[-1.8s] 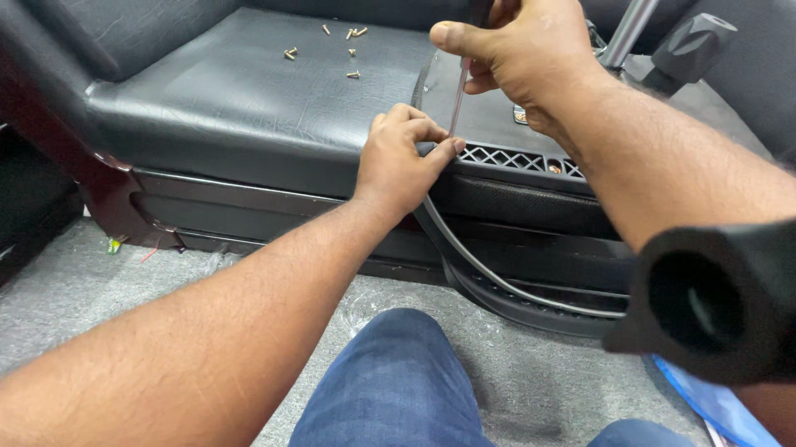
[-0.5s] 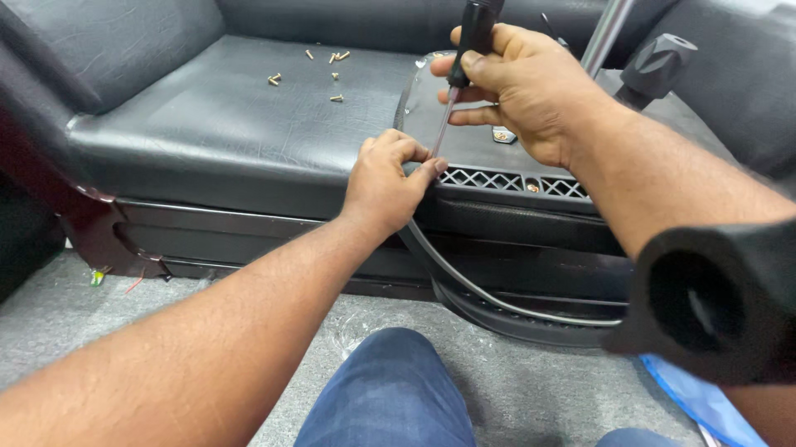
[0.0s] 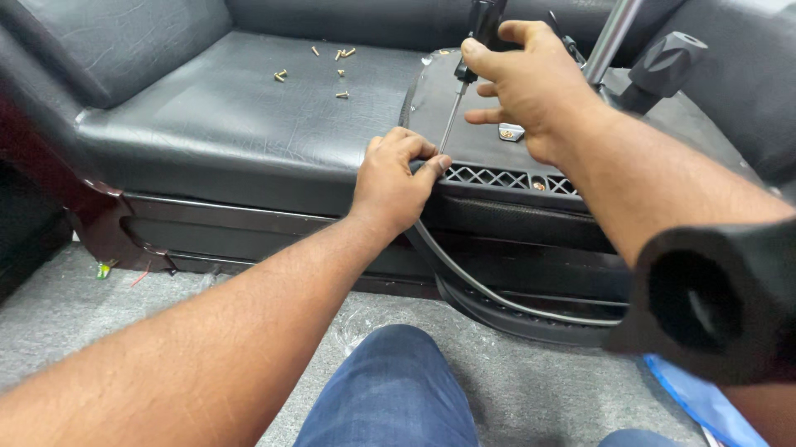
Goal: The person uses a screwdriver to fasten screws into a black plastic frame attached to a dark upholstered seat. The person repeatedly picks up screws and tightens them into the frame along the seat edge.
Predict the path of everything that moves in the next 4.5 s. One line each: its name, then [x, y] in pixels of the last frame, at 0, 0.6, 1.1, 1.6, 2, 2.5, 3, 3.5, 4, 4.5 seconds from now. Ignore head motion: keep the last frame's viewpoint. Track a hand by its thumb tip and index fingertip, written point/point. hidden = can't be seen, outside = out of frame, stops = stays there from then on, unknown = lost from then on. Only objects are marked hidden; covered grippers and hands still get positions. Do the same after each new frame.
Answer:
black-handled screwdriver: [468, 67] [468, 71] [461, 65] [462, 60] [461, 63] [460, 67] [450, 67] [465, 69] [452, 72] [454, 70]
left hand: [447, 161]/[435, 160] [452, 155]/[438, 156] [449, 147]/[438, 149] [448, 142]/[439, 142] [450, 143]/[448, 129] [455, 141]/[452, 126] [455, 142]/[454, 127] [460, 139]/[456, 124] [448, 136]/[458, 120] [455, 124]/[456, 112]
right hand: [461, 47]/[475, 40] [445, 29]/[452, 41] [440, 40]/[465, 45] [442, 57]/[465, 42] [445, 51]/[450, 48] [448, 49]/[457, 39] [432, 58]/[440, 48] [445, 48]/[453, 47] [438, 59]/[444, 54] [438, 55]/[448, 45]

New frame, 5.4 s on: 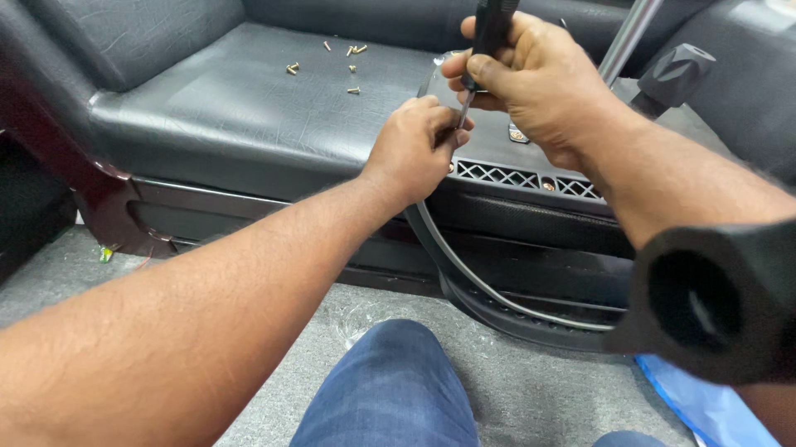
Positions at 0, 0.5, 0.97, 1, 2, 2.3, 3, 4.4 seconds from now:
right hand: [469, 58]/[472, 31] [468, 57]/[473, 35] [467, 60]/[474, 32] [462, 60]/[473, 33] [474, 62]/[466, 37] [462, 65]/[484, 43] [474, 57]/[469, 42] [470, 63]/[477, 41]

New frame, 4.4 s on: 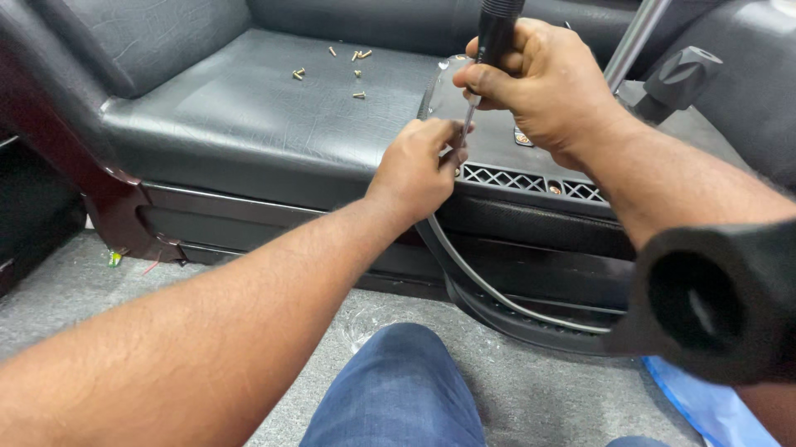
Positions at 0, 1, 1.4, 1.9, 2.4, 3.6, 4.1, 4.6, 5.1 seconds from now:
left hand: [465, 149]/[466, 128] [462, 144]/[464, 138] [464, 147]/[470, 146] [462, 148]/[470, 146] [472, 135]/[472, 129] [466, 210]/[457, 152] [465, 211]/[459, 150] [488, 212]/[456, 152] [491, 168]/[461, 132]
right hand: [467, 75]/[474, 53] [471, 69]/[471, 36] [460, 70]/[483, 49] [468, 82]/[480, 64] outside outside/[507, 1] unknown

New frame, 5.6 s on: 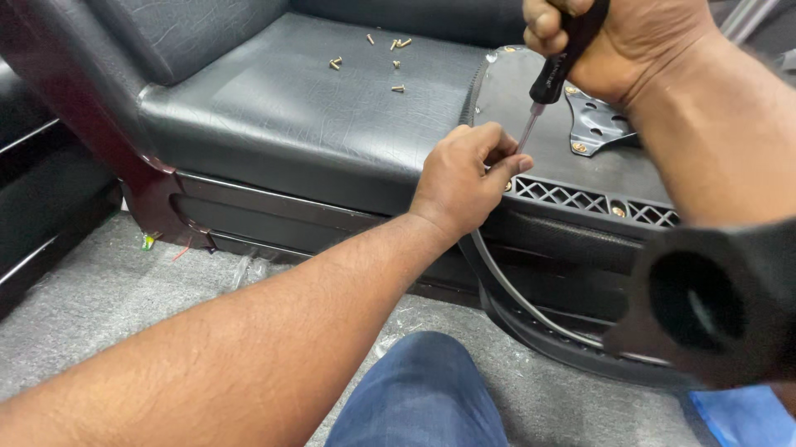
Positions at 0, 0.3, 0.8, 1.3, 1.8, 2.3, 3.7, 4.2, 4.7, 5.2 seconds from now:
black-handled screwdriver: [549, 84] [545, 85] [552, 93] [537, 86] [545, 87] [552, 91] [553, 93] [554, 89] [543, 91] [566, 91]
left hand: [530, 159]/[507, 160] [530, 154]/[521, 154] [521, 170]/[514, 165] [515, 164]/[514, 156] [509, 166]/[510, 159] stops
right hand: outside outside outside outside outside [570, 37]/outside outside outside outside outside

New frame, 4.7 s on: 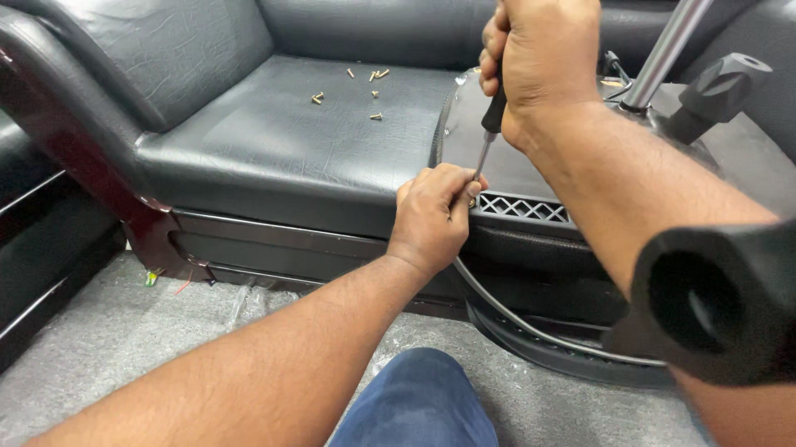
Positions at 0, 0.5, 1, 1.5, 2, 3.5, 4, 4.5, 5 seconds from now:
black-handled screwdriver: [495, 114] [515, 113] [510, 115] [659, 120] [655, 131] [640, 131] stops
left hand: [477, 185]/[481, 187] [477, 185]/[481, 187] [484, 184]/[489, 185] [597, 192]/[591, 185] [603, 205]/[598, 204] [595, 209]/[593, 196] [596, 209]/[596, 195] stops
right hand: outside/[507, 25] outside/[528, 25] outside/[526, 32] [740, 4]/[697, 43] [732, 20]/[705, 50] [703, 39]/[685, 43] [708, 48]/[674, 51] [681, 72]/[671, 50] [663, 94]/[705, 14]

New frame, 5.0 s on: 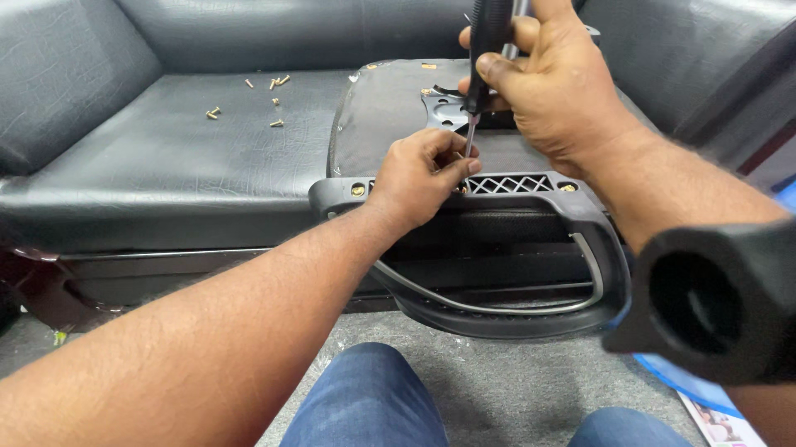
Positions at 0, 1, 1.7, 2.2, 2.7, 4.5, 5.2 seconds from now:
black-handled screwdriver: [478, 94] [466, 99] [478, 98] [474, 103] hidden hidden [631, 91]
left hand: [474, 166]/[467, 157] [467, 166]/[468, 159] [473, 163]/[472, 157] [474, 165]/[473, 159] [472, 163]/[474, 157] [595, 170]/[582, 166] [588, 186]/[580, 171]
right hand: [479, 56]/outside [477, 25]/[466, 44] [475, 36]/[468, 46] [463, 31]/[467, 53] unknown

